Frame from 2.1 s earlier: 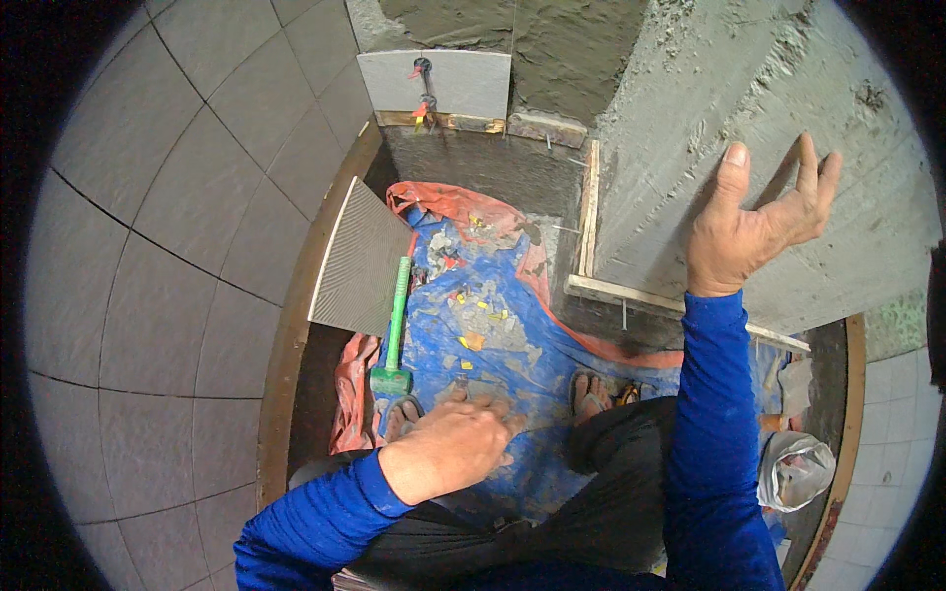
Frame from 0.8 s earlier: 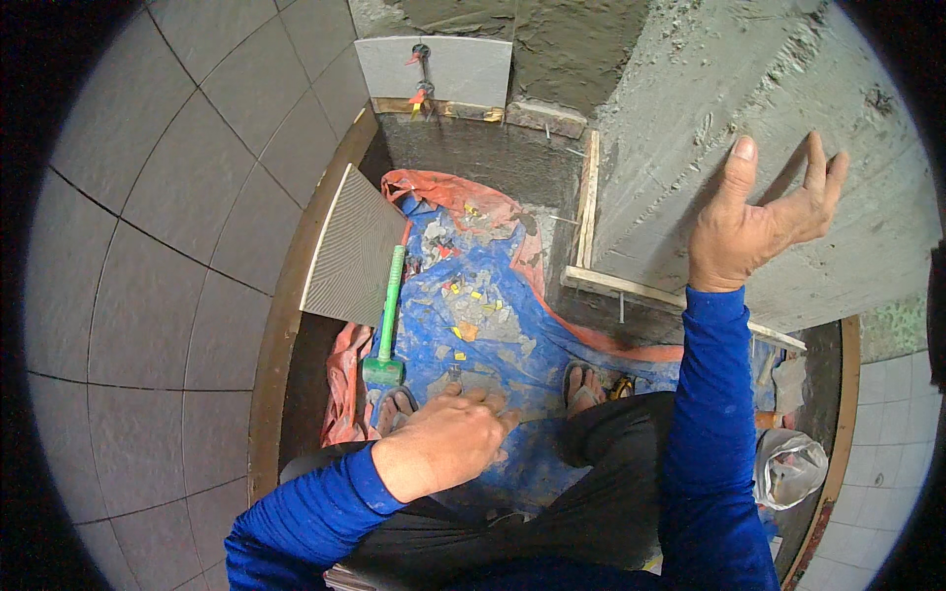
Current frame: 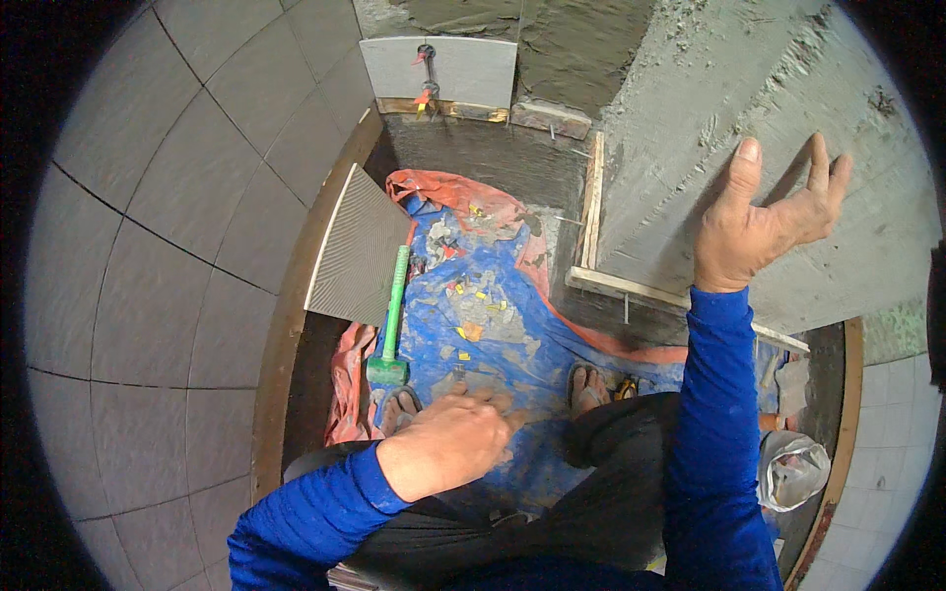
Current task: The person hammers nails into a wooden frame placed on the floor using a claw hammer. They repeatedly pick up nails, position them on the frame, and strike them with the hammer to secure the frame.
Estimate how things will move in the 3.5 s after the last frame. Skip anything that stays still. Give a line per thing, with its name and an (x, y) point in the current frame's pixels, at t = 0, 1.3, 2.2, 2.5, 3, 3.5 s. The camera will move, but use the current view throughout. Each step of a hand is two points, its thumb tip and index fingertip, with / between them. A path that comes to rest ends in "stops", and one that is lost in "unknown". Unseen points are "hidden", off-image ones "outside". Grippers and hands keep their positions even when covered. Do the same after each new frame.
left hand: (504, 456)/(518, 415) (500, 456)/(516, 418) (484, 442)/(493, 403) (499, 452)/(511, 411) (447, 350)/(438, 299) (504, 478)/(520, 430)
right hand: (736, 139)/(816, 139) (735, 139)/(815, 136) (664, 135)/(784, 116) (683, 136)/(799, 127) (673, 139)/(798, 126) (526, 393)/(519, 365)

